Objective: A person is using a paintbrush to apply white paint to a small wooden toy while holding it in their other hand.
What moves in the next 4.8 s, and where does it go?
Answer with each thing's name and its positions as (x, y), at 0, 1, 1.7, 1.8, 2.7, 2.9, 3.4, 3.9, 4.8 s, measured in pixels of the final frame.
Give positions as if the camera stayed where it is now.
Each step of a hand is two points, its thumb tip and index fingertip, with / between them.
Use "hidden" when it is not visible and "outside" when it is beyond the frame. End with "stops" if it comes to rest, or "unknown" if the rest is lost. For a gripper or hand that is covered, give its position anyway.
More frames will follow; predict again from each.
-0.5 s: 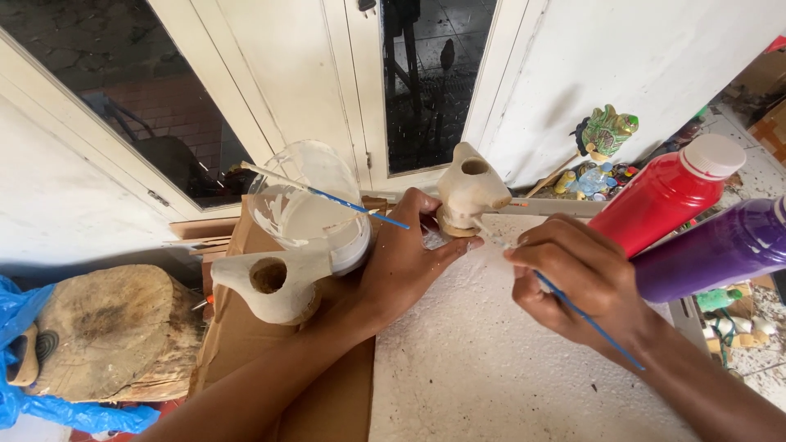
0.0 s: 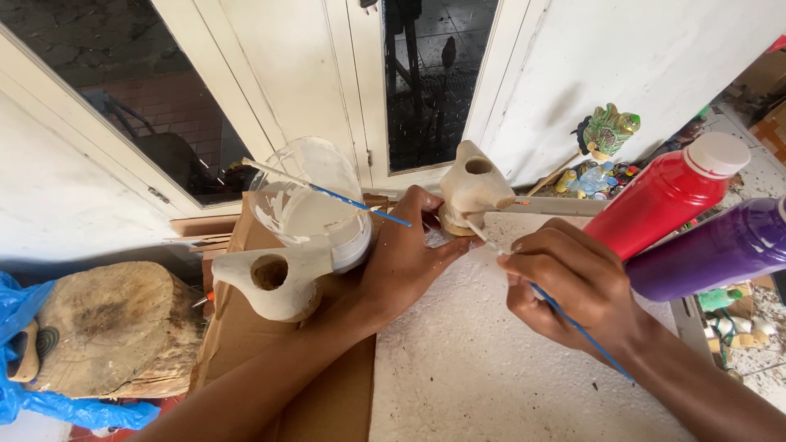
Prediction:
thin blue-handled paintbrush: (549, 300) (538, 300) (565, 282) (565, 284) (543, 295) (560, 296) (574, 277) (566, 293) (601, 273)
right hand: (514, 267)/(509, 264) (508, 269)/(501, 270) (538, 243)/(528, 253) (537, 243)/(528, 255) (505, 261)/(501, 266) (521, 254)/(516, 263) (535, 243)/(524, 246) (522, 262)/(516, 263) (559, 235)/(545, 244)

